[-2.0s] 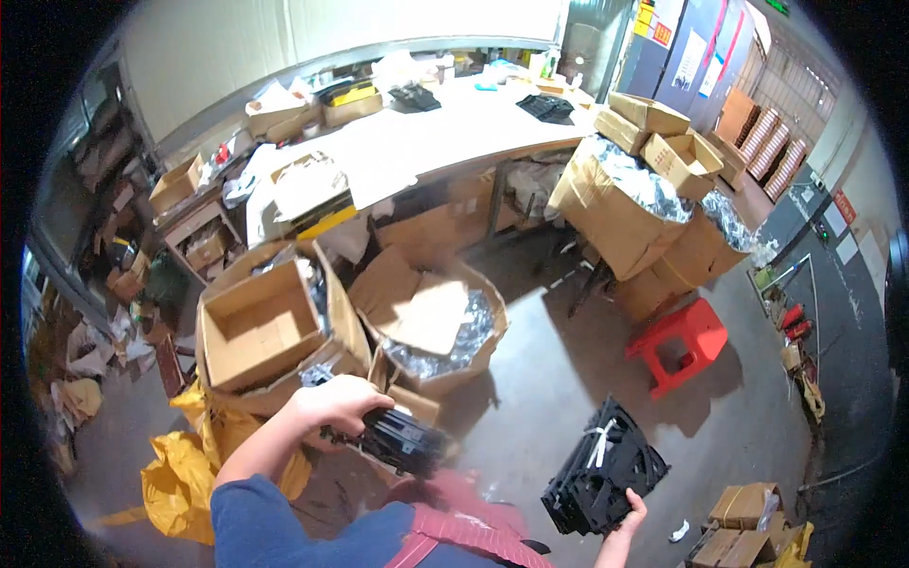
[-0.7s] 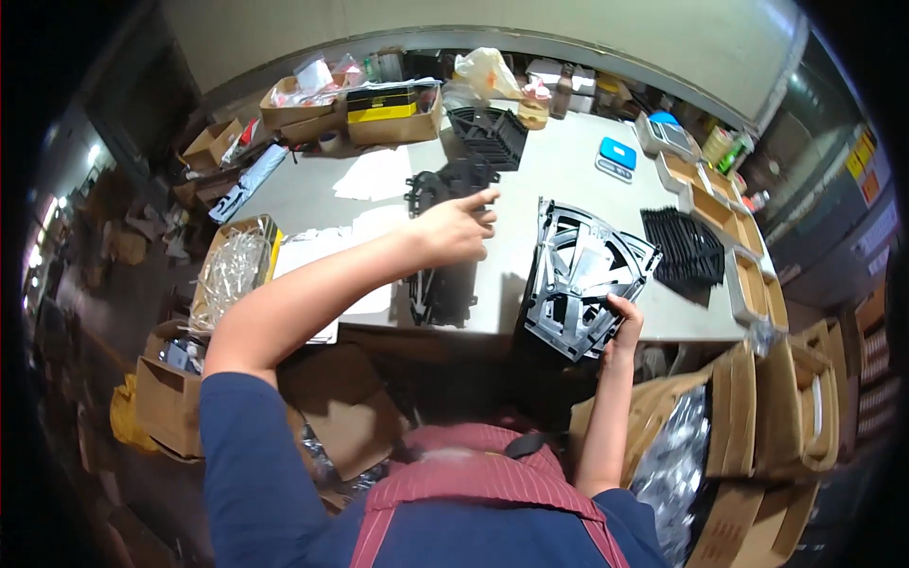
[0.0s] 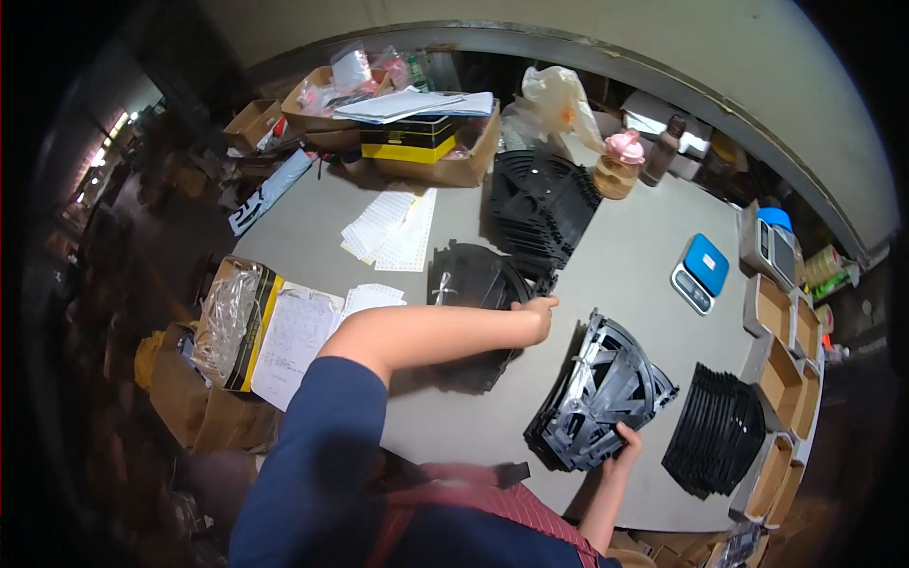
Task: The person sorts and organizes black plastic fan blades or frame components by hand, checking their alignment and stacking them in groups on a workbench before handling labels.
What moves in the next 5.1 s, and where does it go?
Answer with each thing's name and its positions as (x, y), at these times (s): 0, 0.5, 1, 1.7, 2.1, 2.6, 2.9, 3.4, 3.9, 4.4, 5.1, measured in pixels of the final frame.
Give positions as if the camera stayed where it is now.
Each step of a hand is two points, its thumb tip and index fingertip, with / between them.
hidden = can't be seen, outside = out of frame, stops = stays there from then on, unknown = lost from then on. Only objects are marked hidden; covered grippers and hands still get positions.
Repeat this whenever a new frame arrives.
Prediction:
bundle of black plastic fan-shaped frames: (599, 395) (604, 391) (550, 396) (512, 405) (539, 409) (568, 399) (565, 371) (567, 389) (591, 400) (548, 390) (557, 394)
bundle of black plastic fan-shaped frames: (480, 312) (373, 231) (309, 215) (311, 220) (311, 220) (311, 220) (311, 220) (311, 220) (311, 220) (317, 228) (292, 239)
white plastic tie strip: (582, 372) (593, 363) (524, 357) (451, 402) (447, 420) (229, 294) (237, 287) (181, 271) hidden hidden hidden
white plastic tie strip: (443, 288) (330, 212) (308, 208) (289, 205) (289, 205) (289, 205) (289, 205) (289, 205) (289, 205) (293, 210) hidden
left hand: (515, 327)/(519, 323) (400, 248)/(396, 241) (341, 234)/(357, 225) (470, 394)/(475, 396) (397, 385)/(401, 379) (219, 288)/(230, 280) (243, 283)/(252, 281) (182, 271)/(184, 270) (250, 239)/(248, 235) (304, 225)/(303, 232) (358, 265)/(356, 247)
right hand: (620, 426)/(626, 402) (625, 425)/(623, 408) (561, 433)/(578, 415) (519, 439)/(551, 408) (549, 446)/(566, 423) (585, 430)/(598, 408) (587, 398)/(593, 378) (603, 411)/(604, 396) (630, 410)/(634, 409) (585, 409)/(606, 380) (591, 403)/(627, 401)

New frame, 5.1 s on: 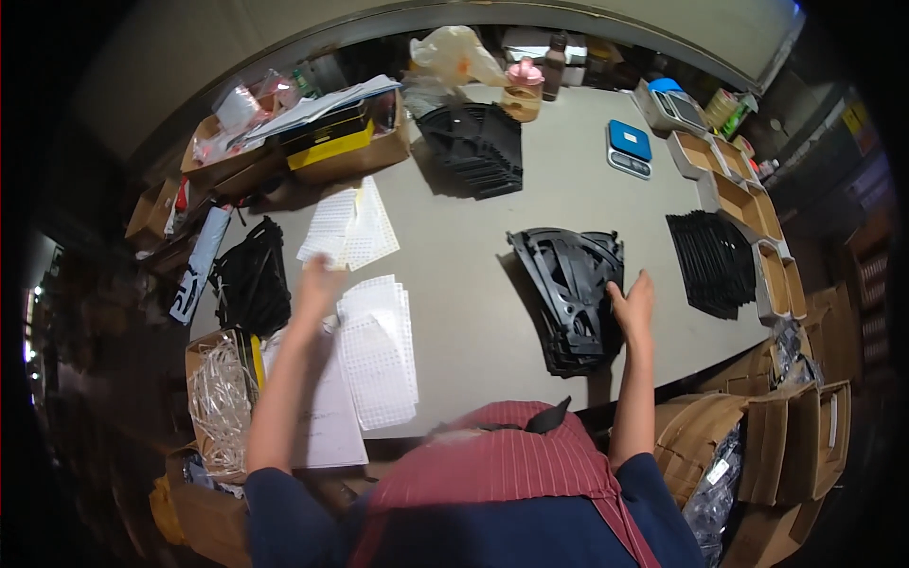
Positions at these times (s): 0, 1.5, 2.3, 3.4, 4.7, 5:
bundle of black plastic fan-shaped frames: (572, 295) (530, 307) (399, 330) (434, 338) (419, 334) (447, 327)
black plastic fan-shaped frame: hidden hidden hidden hidden (674, 284) (646, 305)
left hand: (331, 278)/(319, 262) (490, 311)/(501, 309) (351, 349)/(355, 338) (383, 342)/(391, 329) (364, 334)/(390, 326) (382, 323)/(405, 319)
right hand: (606, 285)/(632, 267) (509, 330)/(522, 311) (482, 297)/(484, 289) (498, 293)/(505, 291) (639, 292)/(648, 287) (598, 302)/(618, 286)

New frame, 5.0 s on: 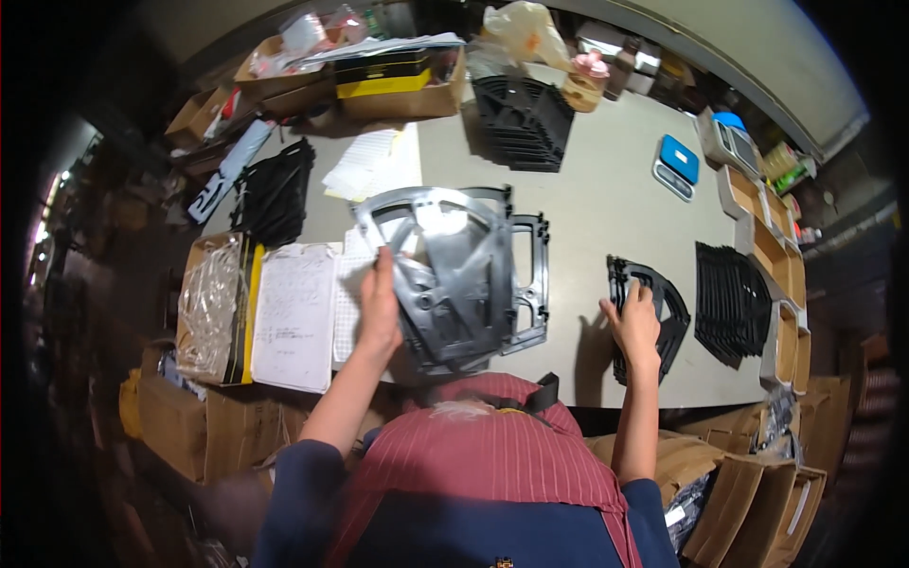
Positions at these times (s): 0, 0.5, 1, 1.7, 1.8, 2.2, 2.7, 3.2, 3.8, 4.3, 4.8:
bundle of black plastic fan-shaped frames: (443, 277) (461, 291) (303, 264) (405, 288) (358, 292) (373, 280) (430, 277) (422, 262) (434, 268) (466, 261) hidden
black plastic fan-shaped frame: hidden hidden (487, 271) (514, 280) hidden hidden hidden hidden hidden hidden hidden
black plastic fan-shaped frame: hidden hidden hidden hidden (450, 277) (496, 281) (520, 280) stops
black plastic fan-shaped frame: hidden hidden hidden hidden hidden hidden (449, 262) (468, 223) (553, 177) (661, 315) (661, 315)
left hand: (380, 253)/(406, 258) (425, 275)/(445, 281) (258, 266)/(270, 265) (333, 269)/(363, 272) (304, 272)/(334, 276) (301, 259)/(331, 268) (364, 250)/(396, 253) (375, 257)/(398, 253) (404, 249)/(418, 252) (429, 253)/(446, 256) (360, 226)/(384, 224)
right hand: (603, 303)/(628, 295) (440, 322)/(445, 276) (533, 262)/(538, 263) (480, 258)/(491, 257) (498, 256)/(506, 257) (493, 256)/(502, 258) (537, 234)/(528, 237) (538, 240)/(540, 234) (612, 209)/(605, 203) (473, 308)/(482, 281) (670, 306)/(678, 297)

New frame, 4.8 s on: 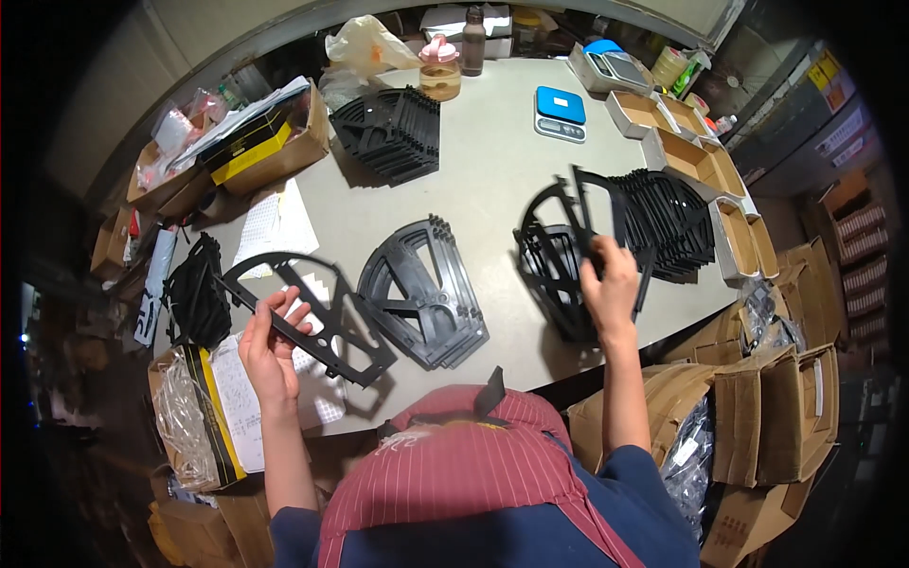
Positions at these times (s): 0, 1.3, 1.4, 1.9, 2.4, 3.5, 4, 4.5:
bundle of black plastic fan-shaped frames: (197, 291) (197, 291) (197, 291) (197, 291) (197, 291) (209, 277) (258, 263) (386, 290)
white plastic tie strip: hidden hidden hidden hidden hidden (169, 276) (204, 282) (330, 290)
black plastic fan-shaped frame: (608, 244) (600, 273) (602, 268) (596, 264) stops
black plastic fan-shaped frame: (310, 315) (301, 317) (302, 321) (327, 313) (408, 295) (432, 277) stops
left hand: (260, 306)/(282, 295) (257, 309)/(276, 299) (260, 310)/(278, 301) (297, 295)/(319, 284) (328, 330)/(322, 314) (185, 282)/(190, 284) (202, 306)/(201, 277) (327, 342)/(277, 291)
right hand: (589, 259)/(595, 246) (566, 286)/(578, 280) (567, 284)/(578, 277) (470, 303)/(478, 273) (439, 291)/(452, 276) (354, 291)/(349, 282) (309, 279)/(312, 261) (411, 315)/(412, 270)

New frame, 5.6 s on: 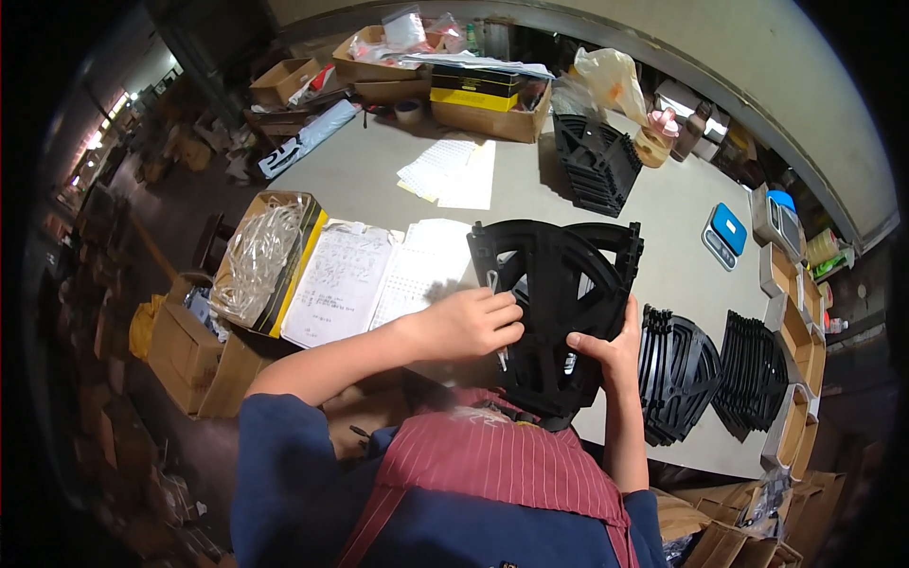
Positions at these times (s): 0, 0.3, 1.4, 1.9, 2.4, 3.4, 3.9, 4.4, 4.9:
bundle of black plastic fan-shaped frames: (557, 312) (548, 311) (552, 270) (592, 272) (666, 311) (522, 280) (524, 290) (547, 297) (472, 279)
white plastic tie strip: (496, 295) (497, 329) (516, 288) (574, 280) (233, 188) hidden hidden hidden hidden
left hand: (498, 332)/(503, 328) (484, 316)/(493, 311) (605, 385)/(616, 382) (524, 270)/(533, 254) (233, 215)/(242, 212) (476, 286)/(478, 267) (466, 273)/(476, 272) (489, 261)/(511, 276) (432, 268)/(448, 267)
right hand: (572, 340)/(607, 290) (566, 340)/(601, 288) (590, 331)/(612, 293) (627, 321)/(624, 296) (699, 335)/(684, 317) (585, 311)/(582, 328) (731, 395)/(728, 394) (552, 328)/(574, 308) (498, 286)/(513, 275)

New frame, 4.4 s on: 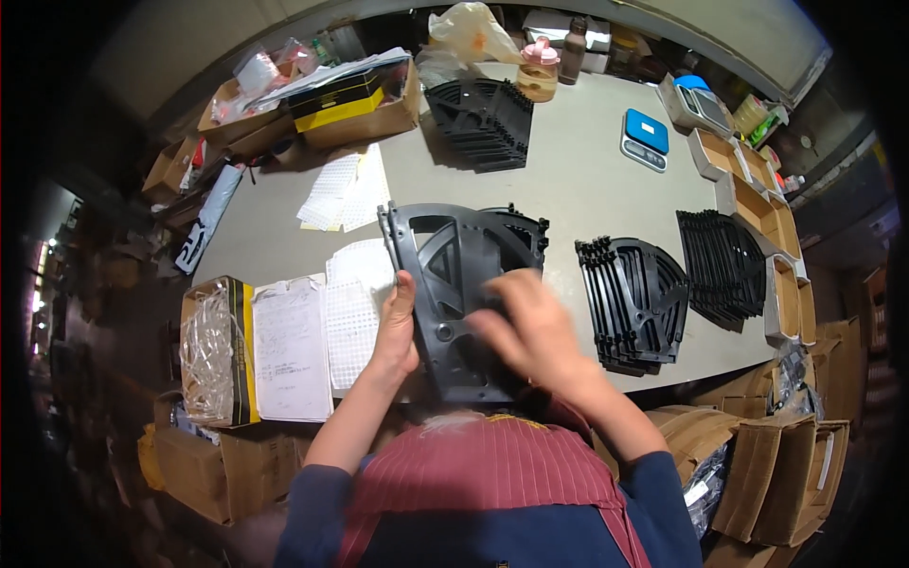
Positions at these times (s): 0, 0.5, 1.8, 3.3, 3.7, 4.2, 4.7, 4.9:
bundle of black plastic fan-shaped frames: (460, 298) (389, 311) (379, 315) (373, 316) (400, 306) (396, 306) (373, 296) (399, 292)
black plastic fan-shaped frame: hidden (401, 267) (485, 275) hidden hidden hidden hidden hidden
black plastic fan-shaped frame: hidden hidden hidden (475, 255) (643, 298) (643, 298) hidden hidden
black plastic fan-shaped frame: hidden hidden hidden hidden hidden (437, 280) (659, 302) (653, 298)
left hand: (400, 276)/(433, 277) (351, 306)/(368, 296) (299, 318)/(325, 317) (314, 317)/(340, 307) (347, 315)/(363, 300) (346, 309)/(369, 297) (304, 280)/(334, 280) (329, 271)/(365, 271)
right hand: (488, 318)/(503, 288) (407, 308)/(418, 290) (456, 275)/(462, 264) (502, 218)/(499, 233) (404, 313)/(411, 273) (456, 315)/(447, 272) (633, 295)/(642, 289) (615, 283)/(630, 275)

